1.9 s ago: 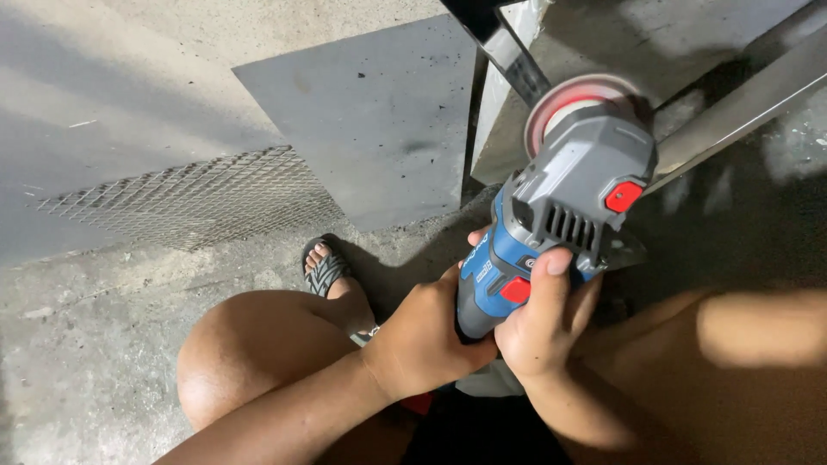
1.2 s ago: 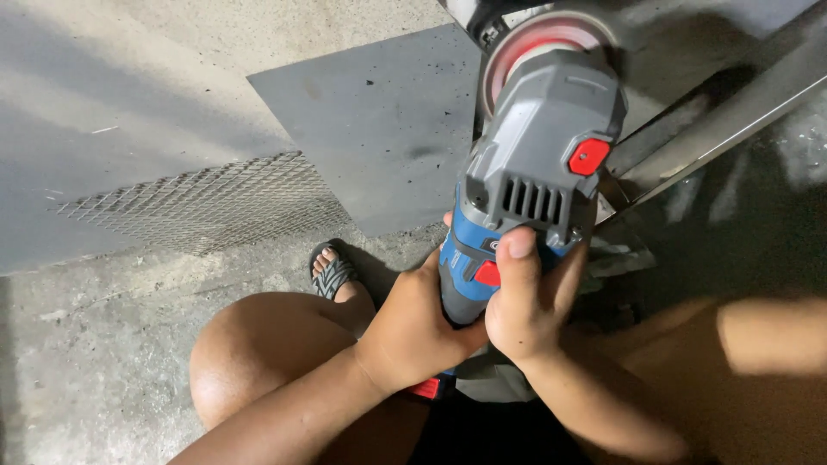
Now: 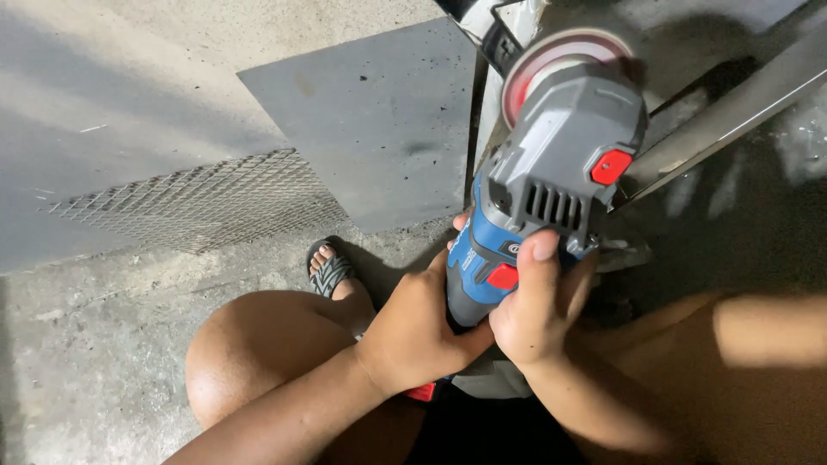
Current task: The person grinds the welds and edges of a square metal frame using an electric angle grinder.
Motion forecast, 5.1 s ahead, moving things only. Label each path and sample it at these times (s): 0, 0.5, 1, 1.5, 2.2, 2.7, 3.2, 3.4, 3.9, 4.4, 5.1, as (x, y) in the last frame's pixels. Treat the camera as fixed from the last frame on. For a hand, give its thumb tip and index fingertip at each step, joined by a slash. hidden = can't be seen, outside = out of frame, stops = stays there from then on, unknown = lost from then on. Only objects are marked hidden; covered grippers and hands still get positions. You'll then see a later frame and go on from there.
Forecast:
blue and gray cordless angle grinder: (530, 207) (535, 212) (530, 208) (540, 212) (548, 220) (531, 209) (542, 226) (536, 226) (527, 220) (544, 227) (579, 220)
left hand: (488, 327)/(479, 267) (491, 329)/(479, 272) (489, 326)/(479, 262) (494, 331)/(483, 272) (495, 343)/(486, 285) (496, 325)/(486, 274) (496, 344)/(484, 285) (495, 344)/(481, 282) (499, 334)/(483, 281) (507, 358)/(493, 290) (607, 355)/(613, 278)
right hand: (536, 244)/(527, 180) (542, 247)/(535, 180) (534, 242)/(543, 172) (551, 247)/(541, 181) (565, 249)/(546, 193) (531, 240)/(564, 159) (550, 257)/(543, 194) (542, 257)/(534, 198) (527, 251)/(562, 168) (532, 261)/(584, 192) (534, 289)/(652, 174)

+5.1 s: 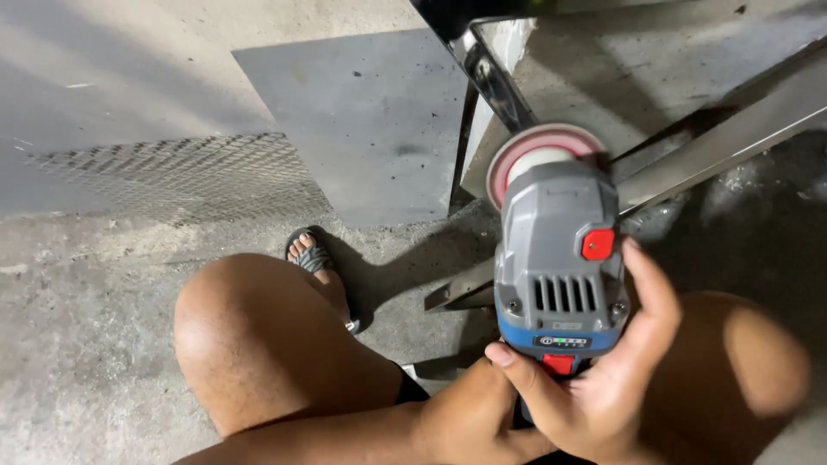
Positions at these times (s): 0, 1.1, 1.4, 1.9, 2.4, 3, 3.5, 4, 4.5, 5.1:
blue and gray cordless angle grinder: (556, 282) (549, 268) (549, 264) (550, 255) (549, 258) (594, 307) (664, 322) (757, 357) (757, 377) (670, 371)
green polishing compound bar: hidden hidden hidden hidden hidden (510, 310) (510, 310) hidden hidden (441, 373)
left hand: (569, 424)/(584, 343) (545, 368)/(573, 322) (550, 381)/(566, 322) (562, 392)/(563, 320) (556, 403)/(566, 326) (559, 455)/(534, 341) (475, 370)/(475, 348) (548, 291)/(550, 254) (551, 327)/(550, 310) (447, 364)/(431, 340)
right hand: (502, 349)/(631, 250) (507, 338)/(609, 233) (504, 335)/(610, 228) (498, 330)/(614, 217) (498, 332)/(610, 219) (548, 375)/(618, 281) (651, 362)/(629, 281) (751, 399)/(704, 309) (745, 431)/(694, 336) (665, 439)/(614, 343)

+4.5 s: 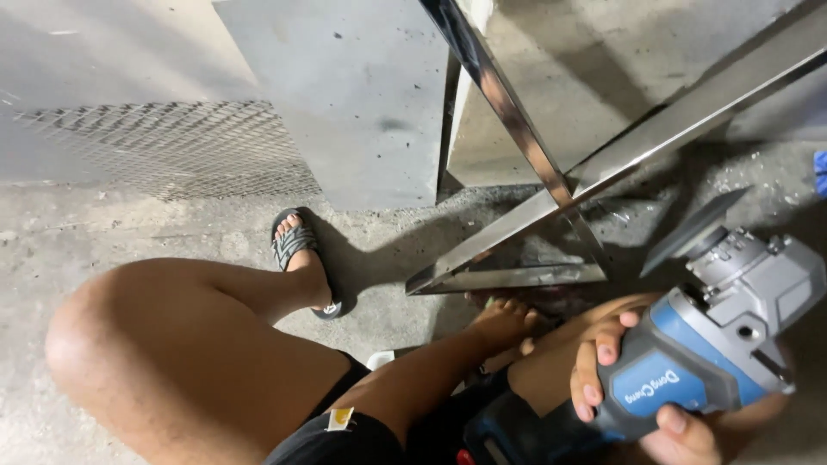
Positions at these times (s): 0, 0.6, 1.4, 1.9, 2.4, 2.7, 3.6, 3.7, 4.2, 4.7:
blue and gray cordless angle grinder: (685, 362) (597, 352) (454, 307) (446, 302) (437, 298) (433, 296) (430, 297) (431, 297) (435, 294) (456, 299)
green polishing compound bar: hidden (355, 330) (315, 247) (315, 230) (317, 220) (318, 223) (318, 226) (319, 225) (327, 241) (332, 242)
left hand: (524, 329)/(525, 311) (390, 341)/(385, 320) (357, 271)/(346, 235) (348, 252)/(326, 197) (346, 245)/(322, 197) (348, 247)/(324, 206) (347, 248)/(323, 207) (347, 247)/(323, 206) (358, 264)/(336, 218) (362, 262)/(340, 210)
right hand: (666, 419)/(626, 316) (583, 423)/(547, 321) (447, 346)/(434, 291) (434, 334)/(424, 297) (420, 334)/(414, 300) (415, 334)/(411, 304) (413, 334)/(408, 305) (413, 334)/(408, 304) (420, 331)/(418, 294) (441, 335)/(436, 294)

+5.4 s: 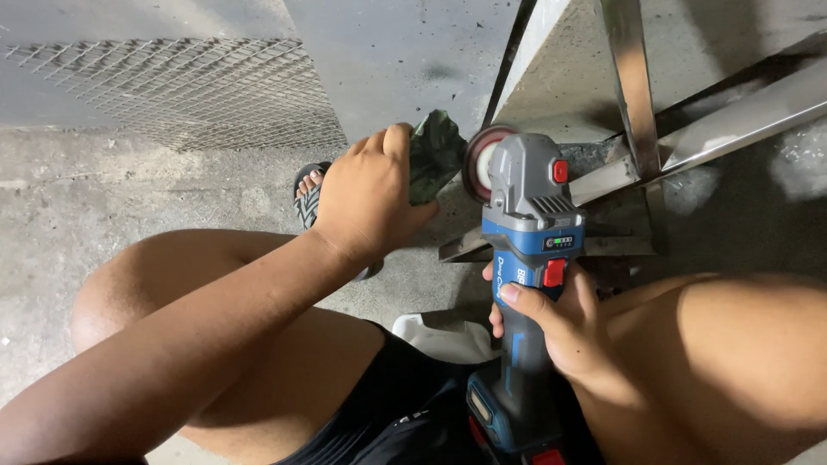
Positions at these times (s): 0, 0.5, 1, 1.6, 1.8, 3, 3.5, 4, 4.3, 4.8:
blue and gray cordless angle grinder: (527, 256) (527, 257) (530, 257) (545, 258) (558, 263) hidden hidden (804, 298) outside (764, 153)
green polishing compound bar: (430, 159) (425, 160) (429, 166) (433, 179) (430, 217) hidden hidden hidden hidden hidden
left hand: (425, 200)/(400, 143) (419, 197)/(395, 143) (426, 203)/(403, 146) (429, 218)/(404, 159) (421, 243)/(400, 201) (578, 261)/(584, 244) (582, 264)/(597, 246) (576, 274)/(589, 247) (572, 290)/(579, 269) (556, 336)/(554, 303)
right hand: (509, 296)/(498, 256) (511, 296)/(500, 255) (512, 298)/(500, 256) (525, 297)/(518, 253) (537, 308)/(526, 258) unknown

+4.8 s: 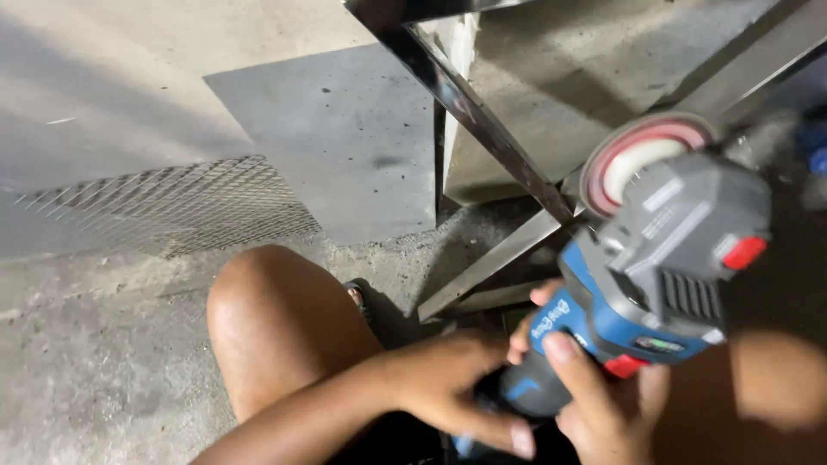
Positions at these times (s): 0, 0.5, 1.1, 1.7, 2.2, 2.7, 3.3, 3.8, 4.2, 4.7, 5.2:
blue and gray cordless angle grinder: (623, 291) (525, 264) (515, 256) (495, 244) (513, 250) (491, 235) (509, 242) (490, 236) (498, 238) (497, 238) (493, 245)
left hand: (505, 427)/(510, 389) (432, 387)/(424, 330) (424, 382)/(423, 330) (420, 376)/(425, 322) (424, 380)/(432, 319) (420, 369)/(422, 319) (422, 370)/(424, 312) (419, 365)/(418, 313) (418, 369)/(418, 317) stops
right hand: (551, 351)/(596, 269) (424, 293)/(495, 234) (422, 295)/(532, 248) (408, 283)/(514, 231) (427, 289)/(540, 244) (400, 278)/(517, 213) (421, 277)/(532, 228) (400, 274)/(502, 214) (407, 275)/(531, 220) (408, 276)/(511, 221) (404, 280)/(504, 228)

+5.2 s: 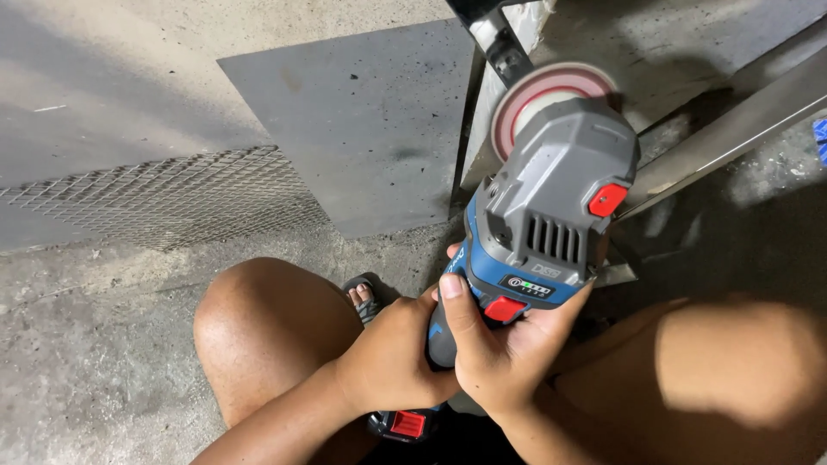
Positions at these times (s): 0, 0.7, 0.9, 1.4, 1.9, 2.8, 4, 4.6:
blue and gray cordless angle grinder: (532, 242) (552, 248) (554, 246) (538, 229) (555, 242) (539, 235) (551, 241) (550, 239)
right hand: (451, 286)/(553, 227) (470, 291)/(580, 232) (473, 289)/(583, 234) (456, 276)/(573, 213) (472, 284)/(590, 228) (458, 282)/(570, 217) (514, 285)/(628, 229) (478, 280)/(619, 228)

